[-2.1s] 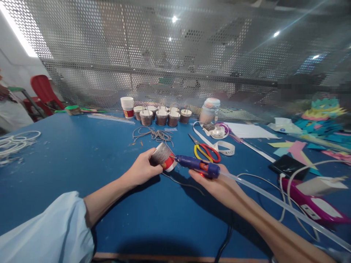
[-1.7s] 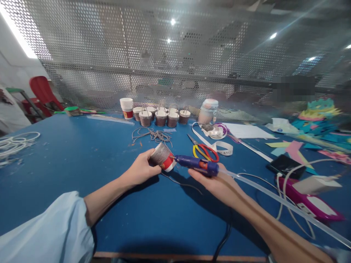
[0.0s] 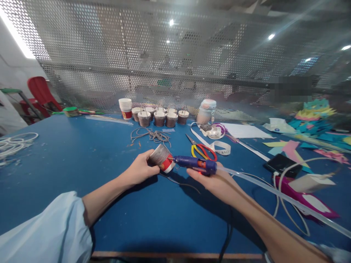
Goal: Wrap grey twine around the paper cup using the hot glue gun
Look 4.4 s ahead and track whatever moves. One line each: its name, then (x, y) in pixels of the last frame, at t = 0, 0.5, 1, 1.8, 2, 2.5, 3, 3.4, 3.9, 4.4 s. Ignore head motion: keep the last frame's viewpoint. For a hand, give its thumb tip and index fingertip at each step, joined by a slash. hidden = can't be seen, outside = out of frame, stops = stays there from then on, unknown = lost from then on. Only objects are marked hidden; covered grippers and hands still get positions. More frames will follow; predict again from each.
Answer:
red paper cup wrapped in grey twine: (163, 158) (162, 158) (158, 155) (166, 160) (168, 161) (169, 167) (169, 170) (166, 161) (168, 165) (168, 166)
blue hot glue gun: (197, 165) (192, 155) stops
strand of grey twine: (180, 183) (180, 183) (180, 183) (173, 171) (175, 173) (176, 180) stops
left hand: (160, 169)/(162, 162) (161, 167)/(162, 160) (161, 159)/(158, 154) (169, 172)/(170, 168) (166, 171)/(169, 169) (163, 172)/(169, 172) (173, 181)/(170, 174) (167, 174)/(166, 167) (170, 177)/(168, 170) (172, 177)/(165, 175)
right hand: (188, 169)/(197, 179) (189, 156)/(189, 162) (194, 163)/(207, 176) (176, 171)/(176, 174) (177, 171)/(178, 177) (182, 173)/(182, 179) (182, 178)/(182, 183) (176, 181)/(177, 177) (177, 176)/(175, 181) (180, 174)/(179, 180)

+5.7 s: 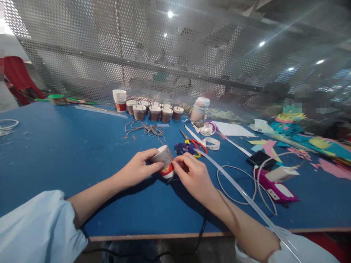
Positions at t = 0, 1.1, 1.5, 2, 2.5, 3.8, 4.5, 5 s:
strand of grey twine: (172, 164) (170, 163) (169, 164) (170, 164) (169, 163) (170, 163) (172, 156) (170, 162)
left hand: (163, 164)/(160, 166) (168, 168)/(169, 165) (166, 169)/(168, 166) (166, 170)/(167, 168) (165, 168)/(164, 169) (166, 171)/(164, 170) (164, 164)/(166, 163) (165, 167)/(165, 167)
right hand: (176, 162)/(174, 166) (174, 162)/(171, 164) (173, 163)/(171, 167) (173, 162)/(172, 166) (173, 163)/(171, 167) (175, 162)/(174, 166) (169, 170)/(171, 157) (173, 165)/(170, 160)

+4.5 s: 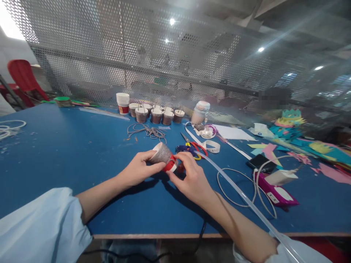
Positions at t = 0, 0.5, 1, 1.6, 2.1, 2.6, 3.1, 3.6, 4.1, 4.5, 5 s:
red paper cup wrapped in grey twine: (163, 156) (163, 156) (163, 158) (163, 159) (157, 151) (161, 154) (156, 151) stops
blue hot glue gun: (187, 150) (187, 150) (187, 150) (187, 150) (187, 150) (188, 148) (189, 145) (189, 161) (187, 167) (187, 168) (184, 171)
strand of grey twine: (174, 158) (172, 163) (171, 167) (174, 165) (170, 171) (171, 174) stops
left hand: (166, 165)/(168, 164) (167, 168)/(166, 168) (168, 170)/(167, 172) (167, 169)/(167, 170) (161, 151)/(162, 155) (165, 161)/(166, 160) (160, 160)/(162, 158) (159, 161)/(163, 158) (158, 162)/(161, 159) stops
right hand: (170, 171)/(173, 159) (174, 167)/(171, 161) (174, 167)/(172, 170) (177, 164)/(174, 167) (183, 172)/(182, 176) unknown

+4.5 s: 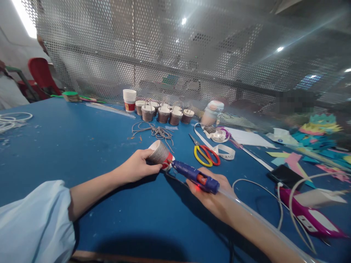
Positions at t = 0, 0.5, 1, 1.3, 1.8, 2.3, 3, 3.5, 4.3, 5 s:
red paper cup wrapped in grey twine: (161, 154) (162, 154) (162, 156) (163, 158) (164, 161) (165, 162) (165, 162) (162, 156) (161, 155) (158, 154)
blue hot glue gun: (197, 177) (194, 181) (199, 178) (205, 171) (208, 164) (212, 163) (211, 158) (202, 158) (190, 157) (190, 157)
strand of grey twine: (175, 179) (175, 179) (175, 179) (175, 179) (175, 179) (175, 179) (175, 179) (175, 179) (175, 179) (168, 163)
left hand: (163, 167)/(166, 164) (163, 166)/(166, 164) (163, 167)/(168, 164) (162, 169)/(166, 166) (162, 172)/(166, 168) (164, 174)/(167, 170) (163, 174)/(166, 171) (163, 165)/(166, 163) stops
right hand: (189, 181)/(194, 187) (189, 184)/(190, 188) (190, 181)/(195, 187) (193, 175)/(200, 184) (195, 171)/(206, 183) (196, 169)/(208, 180) (197, 160)/(202, 175) unknown

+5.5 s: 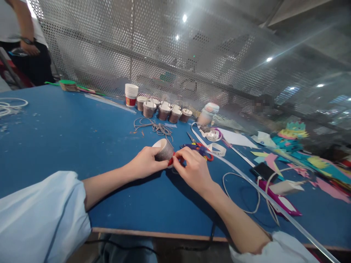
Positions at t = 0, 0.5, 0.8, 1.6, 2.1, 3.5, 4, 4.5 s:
strand of grey twine: (173, 158) (174, 158) (174, 158) (177, 154) (177, 157) (176, 157) (176, 157) (179, 153)

